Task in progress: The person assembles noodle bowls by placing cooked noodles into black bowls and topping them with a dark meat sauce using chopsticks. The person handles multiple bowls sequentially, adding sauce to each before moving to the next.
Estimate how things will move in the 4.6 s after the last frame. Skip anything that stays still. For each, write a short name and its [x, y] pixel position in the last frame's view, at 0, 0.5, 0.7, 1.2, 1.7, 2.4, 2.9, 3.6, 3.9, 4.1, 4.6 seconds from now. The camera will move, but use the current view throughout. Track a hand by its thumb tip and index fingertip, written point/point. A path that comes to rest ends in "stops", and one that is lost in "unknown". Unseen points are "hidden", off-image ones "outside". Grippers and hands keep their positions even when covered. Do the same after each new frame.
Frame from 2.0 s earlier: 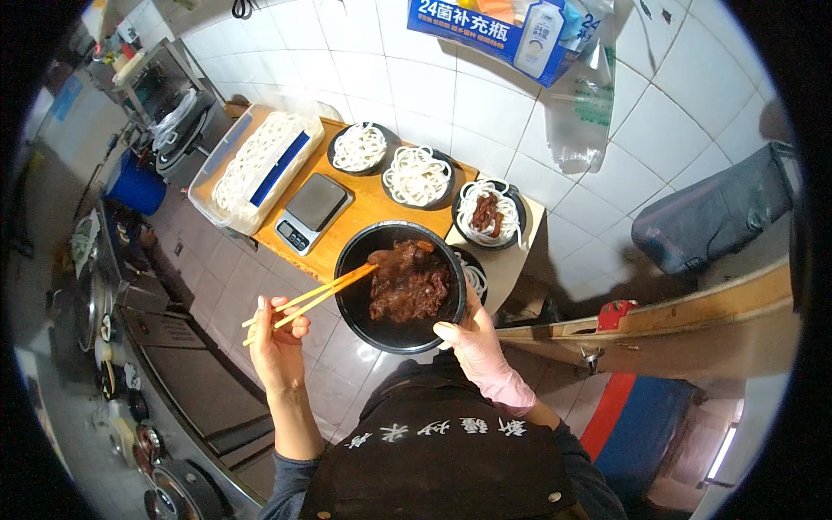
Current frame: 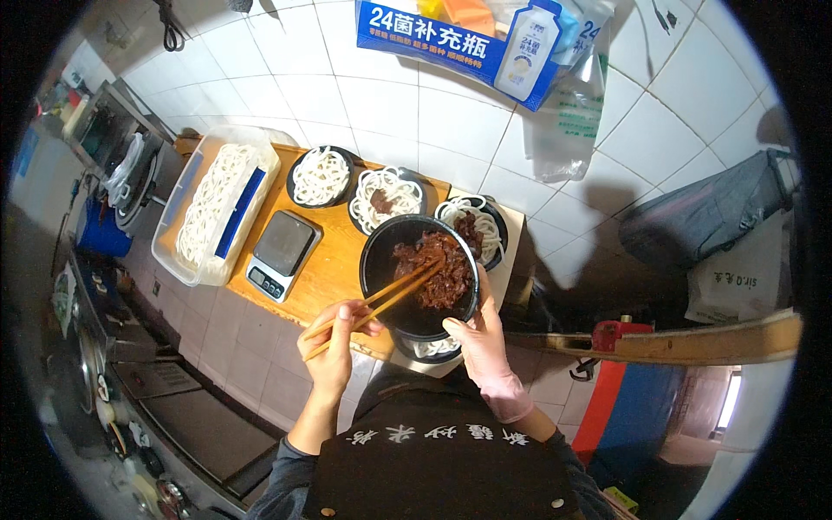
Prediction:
black bowl of dark meat sauce: [419, 277] [412, 286] [416, 282] [438, 273] [472, 283] [452, 274] [429, 278] [428, 285] [433, 283] [436, 282] [443, 284]
pair of wooden chopsticks: [373, 307] [358, 295] [360, 293] [300, 255] [326, 218] [347, 303] [344, 299] [348, 289] [343, 286] [347, 286] [358, 296]
strip of sauced meat: hidden hidden hidden [383, 227] [374, 206] stops
left hand: [339, 309]/[353, 306] [314, 283]/[336, 290] [303, 276]/[326, 285] [248, 255]/[269, 257] [302, 215]/[313, 215] [304, 293]/[324, 299] [292, 293]/[315, 297] [293, 275]/[315, 282] [282, 273]/[305, 280] [284, 278]/[308, 284] [300, 284]/[324, 291]
right hand: [443, 324]/[478, 266] [441, 330]/[472, 272] [445, 326]/[471, 272] [462, 317]/[482, 275] [495, 327]/[510, 291] [469, 324]/[500, 276] [453, 327]/[481, 278] [453, 333]/[482, 281] [458, 329]/[485, 281] [460, 328]/[484, 283] [468, 326]/[485, 291]

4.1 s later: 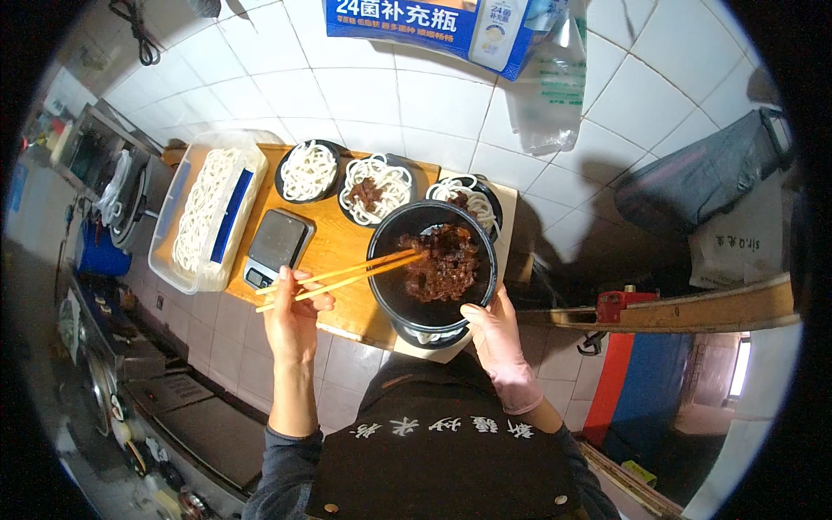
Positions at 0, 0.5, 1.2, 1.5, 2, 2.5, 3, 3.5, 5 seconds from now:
black bowl of dark meat sauce: [432, 265] [439, 267] [435, 263] [447, 261] [477, 267] [481, 266] [476, 264] [479, 267] [456, 272]
pair of wooden chopsticks: [342, 277] [353, 286] [349, 268] [305, 241] [324, 205] [315, 202] [315, 199] [327, 201] [369, 308]
strip of sauced meat: hidden hidden [428, 246] [391, 211] [370, 193] [365, 189] [369, 190] [373, 191] [375, 187]
left hand: [278, 275]/[302, 278] [294, 280]/[318, 284] [280, 262]/[308, 265] [238, 255]/[265, 253] [298, 201]/[312, 204] [286, 203]/[301, 204] [282, 202]/[298, 203] [295, 197]/[310, 200] [346, 311]/[357, 309]
right hand: [460, 310]/[482, 262] [468, 308]/[483, 271] [463, 307]/[484, 259] [475, 304]/[493, 263] [501, 311]/[518, 272] [506, 308]/[519, 271] [501, 305]/[515, 269] [502, 309]/[518, 273] [479, 320]/[502, 274]

